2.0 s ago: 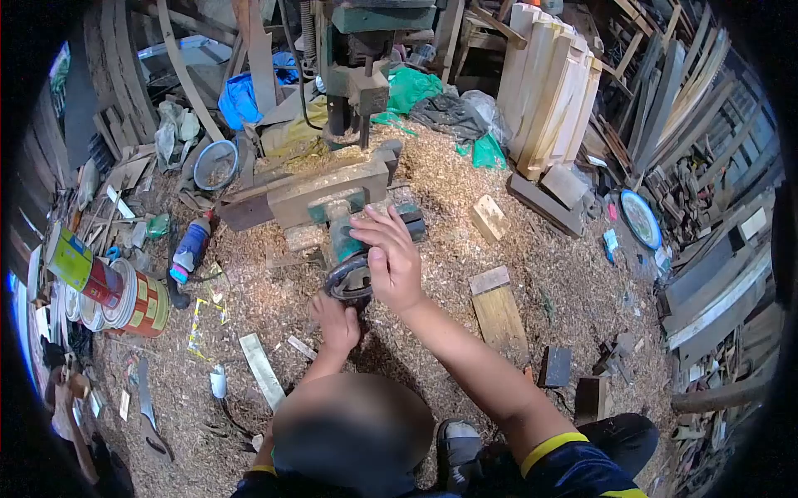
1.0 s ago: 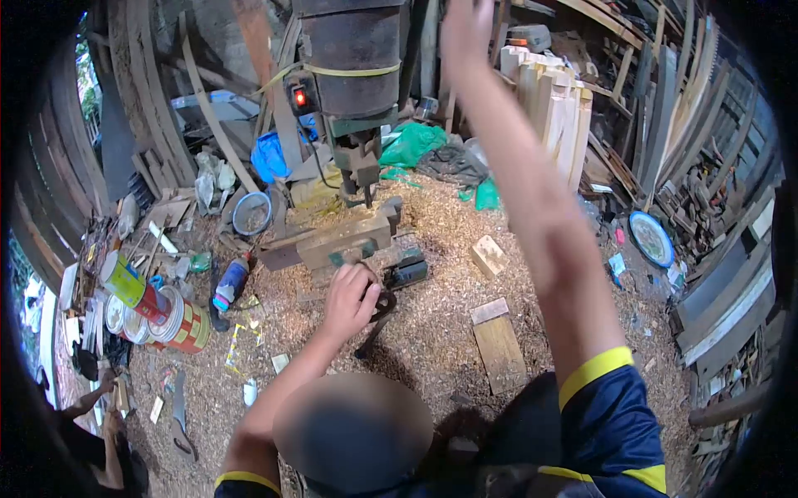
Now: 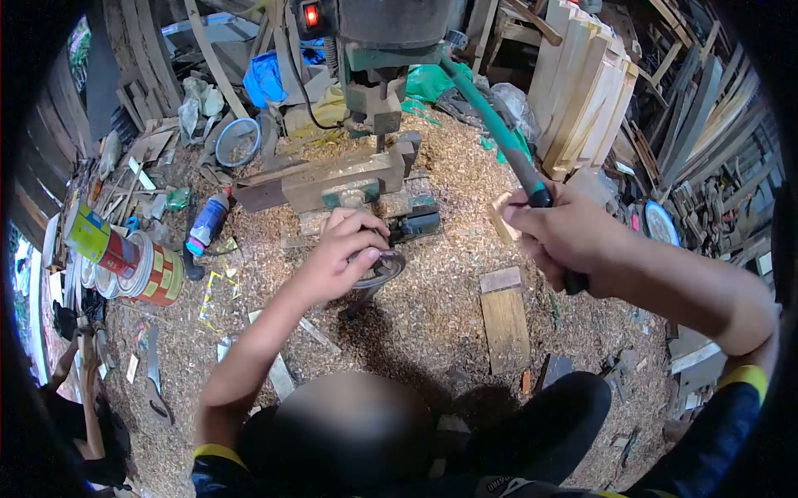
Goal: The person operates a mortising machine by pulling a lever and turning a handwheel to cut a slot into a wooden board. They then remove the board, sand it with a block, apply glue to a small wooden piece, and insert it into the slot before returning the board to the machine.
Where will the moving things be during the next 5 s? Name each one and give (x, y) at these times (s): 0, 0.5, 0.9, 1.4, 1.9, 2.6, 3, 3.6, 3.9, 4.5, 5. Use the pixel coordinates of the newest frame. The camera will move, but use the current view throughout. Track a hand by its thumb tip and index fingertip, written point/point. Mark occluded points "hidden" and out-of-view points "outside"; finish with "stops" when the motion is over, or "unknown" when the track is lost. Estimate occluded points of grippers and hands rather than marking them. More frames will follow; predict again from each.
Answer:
green machine lever with black grip: (509, 147) (468, 161) (445, 160) (435, 152) (437, 148) (613, 5) outside outside outside hidden hidden
round metal handwheel: (378, 269) (374, 260) (375, 261) (378, 262) (380, 279) (370, 293) (370, 293) (377, 289) (376, 281) (375, 273) (365, 270)
left hand: (380, 251)/(378, 247) (382, 262)/(383, 252) (374, 272)/(381, 251) (377, 268)/(381, 252) (372, 262)/(378, 251) (355, 243)/(351, 228) outside/(252, 4) (392, 239)/(371, 224) (392, 244)/(380, 236) (366, 247)/(358, 250) (339, 271)/(337, 267)
right hand: (509, 198)/(523, 198) (480, 215)/(471, 226) (447, 215)/(447, 207) (434, 206)/(438, 198) (437, 214)/(449, 194) unknown

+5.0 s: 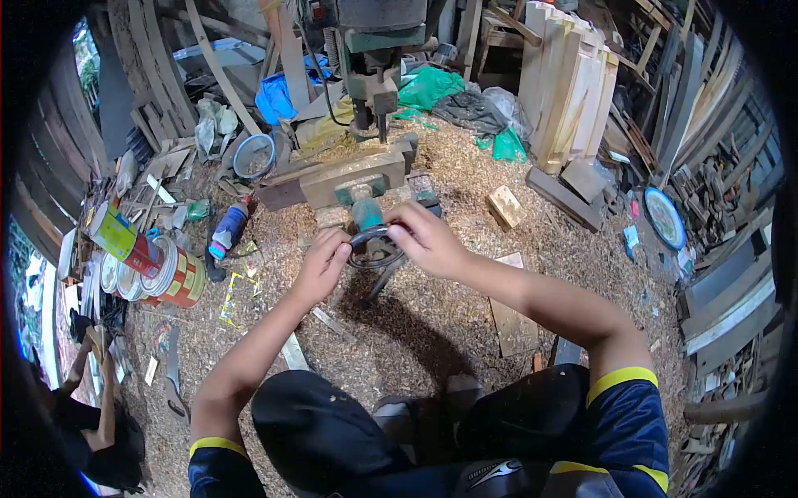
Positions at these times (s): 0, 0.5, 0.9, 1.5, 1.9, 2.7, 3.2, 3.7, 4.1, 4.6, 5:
long dark slotted wooden board: (297, 184) (297, 184) (297, 184) (297, 184) (297, 184) (297, 184) (297, 184) (297, 184) (297, 184) (314, 171) (310, 172)
left hand: (351, 247)/(350, 246) (340, 253)/(355, 248) (350, 249)/(354, 246) (353, 267)/(347, 252) (334, 261)/(334, 250) (290, 275)/(293, 251) (292, 282)/(296, 260) (312, 224)/(303, 213) (316, 194)/(303, 187) (305, 203)/(291, 185) (299, 202)/(298, 179)
right hand: (392, 228)/(394, 221) (358, 241)/(367, 233) (377, 225)/(383, 225) (373, 239)/(374, 232) (395, 246)/(403, 217) (386, 347)/(385, 340) (389, 310)/(388, 291) (413, 186)/(416, 167) (394, 192)/(406, 163) (417, 158)/(418, 145) (398, 177)/(392, 155)

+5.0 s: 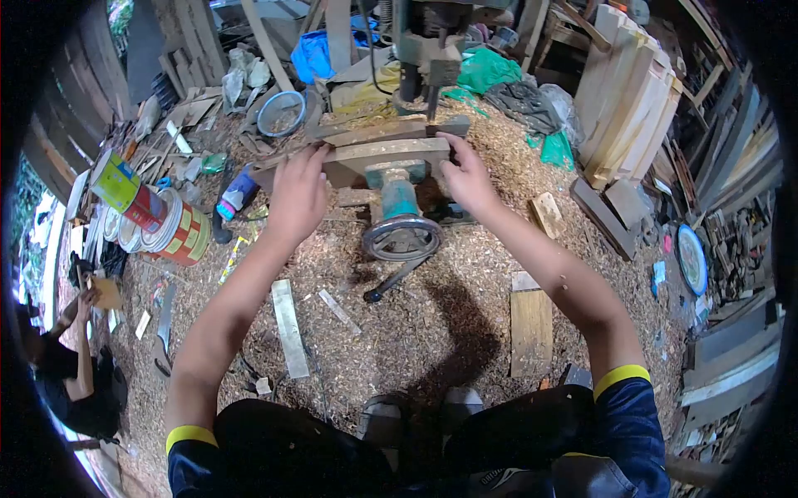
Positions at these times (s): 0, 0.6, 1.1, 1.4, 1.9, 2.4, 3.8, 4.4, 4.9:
long dark slotted wooden board: (339, 141) (332, 138) (302, 151) (254, 160) (299, 189) (479, 220) (544, 322) (540, 328) (547, 330)
left hand: (320, 175)/(323, 147) (309, 164)/(316, 138) (279, 167)/(281, 140) (227, 186)/(221, 152) (255, 219)/(243, 173) (423, 228)/(477, 186) (541, 306)/(551, 283) (544, 322)/(547, 289) (542, 330)/(548, 292)
right hand: (441, 163)/(438, 136) (436, 166)/(444, 136) (436, 172)/(451, 144) (434, 174)/(447, 137) (424, 219)/(431, 162) (549, 263)/(568, 229) (557, 366)/(566, 351) (554, 366)/(563, 347) (557, 375)/(566, 352)

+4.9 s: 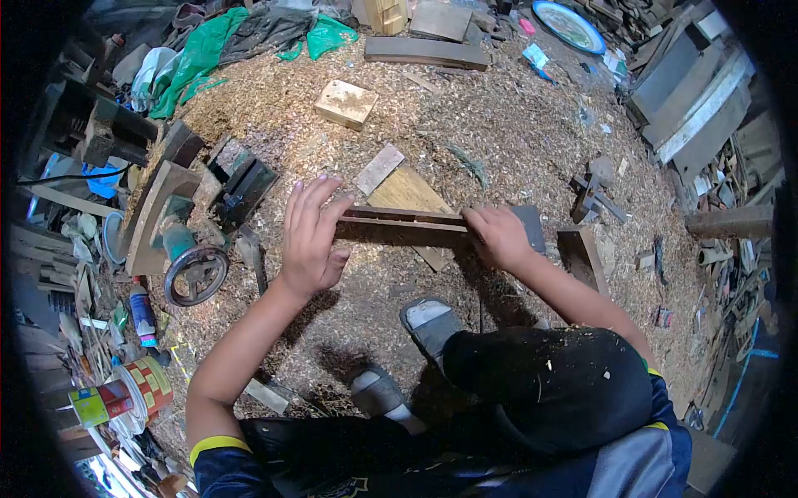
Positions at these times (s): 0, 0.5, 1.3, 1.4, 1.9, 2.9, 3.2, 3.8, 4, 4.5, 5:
long dark slotted wooden board: (399, 223) (422, 210) (406, 210) (402, 214) (398, 218) (399, 224) (399, 227) (388, 225) (390, 226) (400, 213) (396, 213)
small flat wooden piece: (379, 169) (379, 169) (379, 169) (379, 169) (379, 169) (379, 169) (379, 169) (367, 178) (364, 160) (442, 201) (430, 204)
left hand: (351, 251)/(348, 195) (347, 258)/(340, 196) (362, 237)/(351, 193) (356, 236)/(349, 194) (331, 243)/(328, 205) (342, 245)/(343, 210) (342, 251)/(344, 228) (345, 249)/(341, 231) (345, 247)/(342, 228) (358, 237)/(353, 222) (358, 239)/(353, 222)
right hand: (479, 239)/(466, 213) (476, 247)/(479, 222) (484, 244)/(474, 215) (480, 244)/(469, 214) (482, 227)/(486, 197) (491, 223)/(479, 198) (465, 218)/(467, 200) (387, 165)/(372, 159) (395, 163)/(383, 156) (467, 210)/(455, 192) (462, 218)/(443, 197)

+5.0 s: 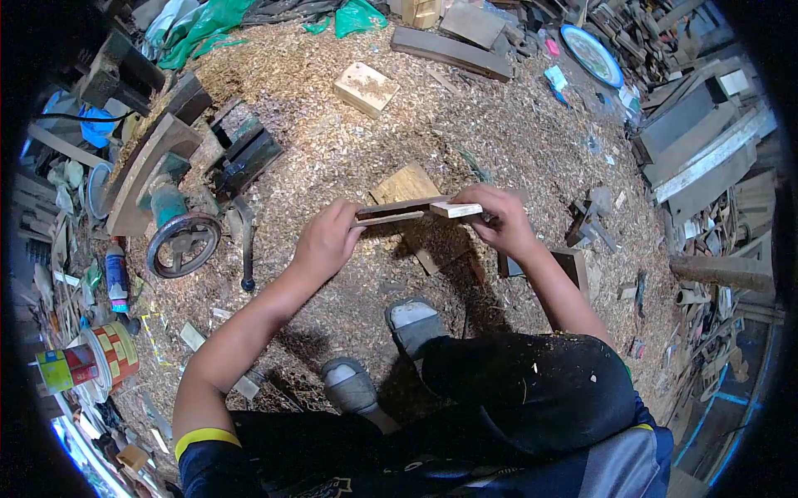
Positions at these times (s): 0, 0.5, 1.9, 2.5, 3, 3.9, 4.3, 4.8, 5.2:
long dark slotted wooden board: (404, 209) (405, 207) (414, 209) (408, 211) (406, 212) (447, 209) (447, 202) (365, 216) (441, 206)
dark grey block: (510, 264) (510, 264) (510, 264) (510, 264) (510, 264) (510, 264) (523, 244) (497, 215) (539, 199)
left hand: (360, 230)/(358, 212) (361, 227)/(359, 209) (363, 229)/(361, 208) (363, 230)/(362, 207) (363, 230)/(362, 208) (431, 219)/(442, 201) (433, 212)/(432, 199) (425, 213)/(434, 188) (429, 212)/(439, 187)
right hand: (471, 225)/(457, 202) (467, 211)/(463, 196) (494, 216)/(482, 197) (482, 206)/(469, 197) (470, 215)/(459, 206) (517, 220)/(530, 208) (507, 254)/(534, 231) (471, 237)/(484, 182) (493, 232)/(515, 161)

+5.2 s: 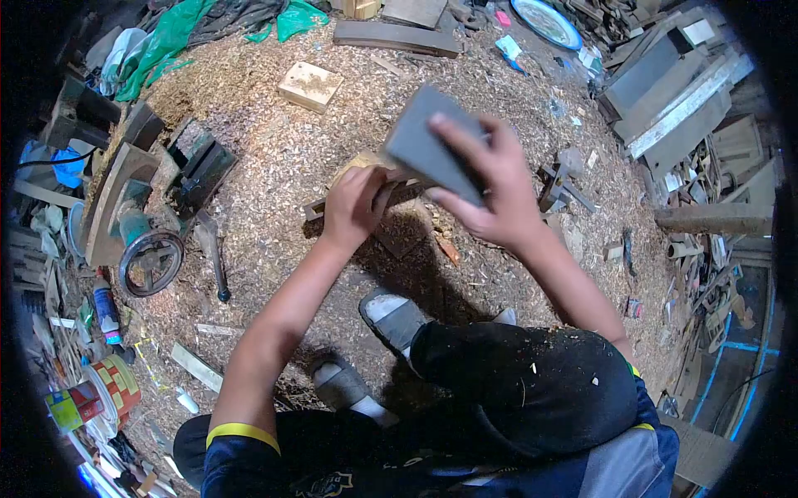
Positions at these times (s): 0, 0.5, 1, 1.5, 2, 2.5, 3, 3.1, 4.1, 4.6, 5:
long dark slotted wooden board: (391, 187) (397, 184) (395, 185) (395, 187) (321, 215) (395, 185) (379, 192) (382, 196) (410, 187) stops
small flat wooden piece: (400, 176) (407, 174) (406, 177) (407, 176) (407, 177) (407, 179) (425, 147) (455, 127) (403, 204) (383, 201) (375, 204)
dark grey block: (436, 143) (513, 95) (591, 121) (482, 156) (432, 189) (465, 225) (440, 236) (440, 236) (440, 236) hidden hidden
left hand: (381, 195)/(386, 168) (386, 190)/(390, 169) (386, 192)/(391, 175) (386, 196)/(393, 175) (384, 198)/(392, 172) (368, 218)/(352, 179) (329, 231)/(327, 207) (327, 233)/(328, 208) (364, 222)/(369, 194) (368, 210)/(371, 190) (370, 206)/(371, 190)
right hand: (435, 200)/(441, 122) (461, 191)/(506, 93) (476, 189)/(541, 106) (453, 213)/(468, 146) (430, 222)/(441, 146) (460, 237)/(459, 184) (444, 156)/(442, 137) (476, 131)/(476, 111) (430, 208)/(416, 191) (413, 214)/(390, 194) (402, 219)/(381, 197)

